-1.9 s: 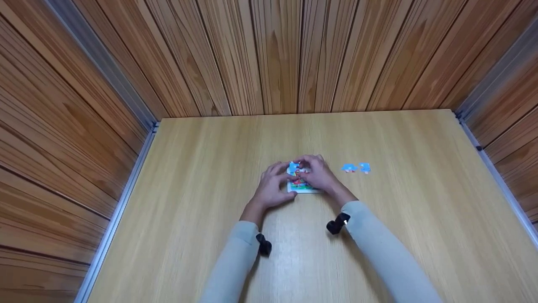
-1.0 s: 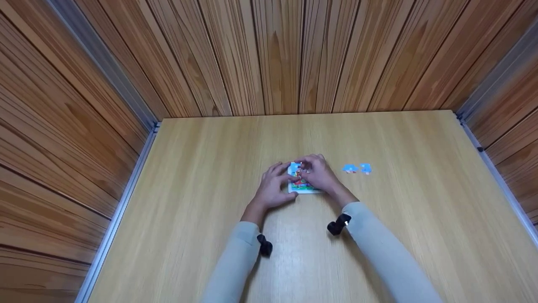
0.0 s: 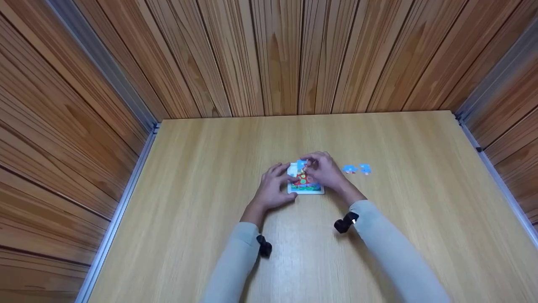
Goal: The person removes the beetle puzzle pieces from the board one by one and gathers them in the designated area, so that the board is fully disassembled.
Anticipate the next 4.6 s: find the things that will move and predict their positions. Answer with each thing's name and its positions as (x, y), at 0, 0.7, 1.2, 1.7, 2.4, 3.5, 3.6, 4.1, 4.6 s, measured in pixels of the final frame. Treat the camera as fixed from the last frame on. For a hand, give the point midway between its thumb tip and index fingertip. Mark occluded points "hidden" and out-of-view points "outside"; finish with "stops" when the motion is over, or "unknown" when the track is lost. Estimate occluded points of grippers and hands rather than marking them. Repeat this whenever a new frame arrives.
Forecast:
blue corner puzzle piece: (302, 165) (313, 161) (321, 158) (328, 158) (333, 166) (334, 170) stops
right hand: (307, 165) (318, 161) (326, 159) (333, 158) (339, 165) (340, 171) stops

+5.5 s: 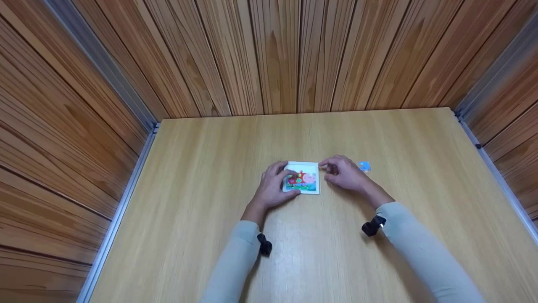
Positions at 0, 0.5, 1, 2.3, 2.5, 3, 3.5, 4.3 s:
right hand: (326, 172) (316, 172) (310, 176) stops

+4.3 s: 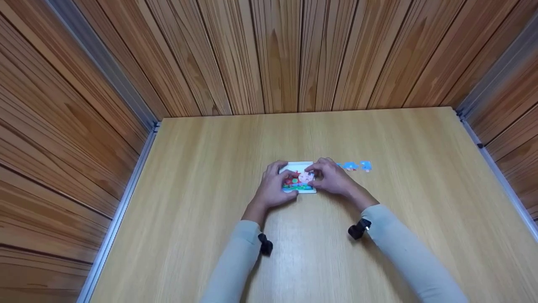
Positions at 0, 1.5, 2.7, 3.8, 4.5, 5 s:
pink puzzle piece: (307, 177) (324, 172) (355, 169) (368, 175) stops
right hand: (310, 178) (328, 173) (359, 171) (372, 176) stops

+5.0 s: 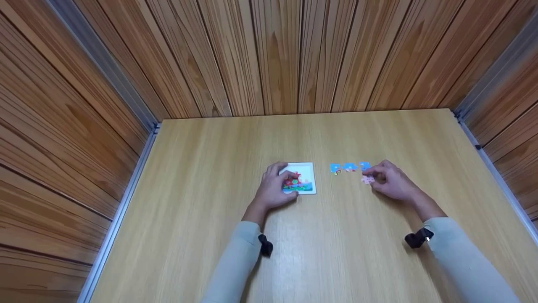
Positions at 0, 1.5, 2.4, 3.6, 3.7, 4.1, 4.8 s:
right hand: (371, 179) (351, 180) (319, 173) (302, 176) stops

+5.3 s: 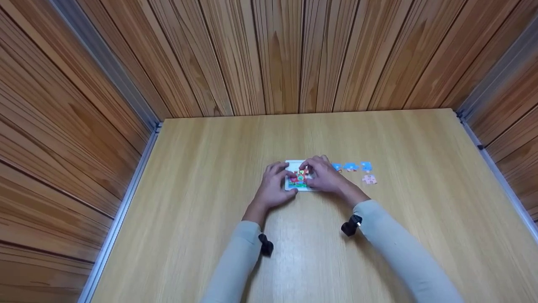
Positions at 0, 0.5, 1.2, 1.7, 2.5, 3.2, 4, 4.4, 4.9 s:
red, yellow and green puzzle piece: (303, 173) (304, 173) (309, 173) (317, 172) (337, 166) (354, 168) (355, 180) stops
right hand: (307, 177) (308, 176) (310, 175) (319, 174) (339, 165) (355, 168) (357, 181) stops

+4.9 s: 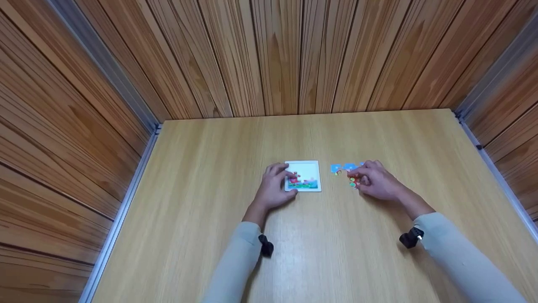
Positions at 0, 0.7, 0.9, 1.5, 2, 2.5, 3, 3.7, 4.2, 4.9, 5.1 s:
right hand: (357, 182) (359, 178) (356, 179) (335, 178) (321, 176) (309, 175) (300, 177) stops

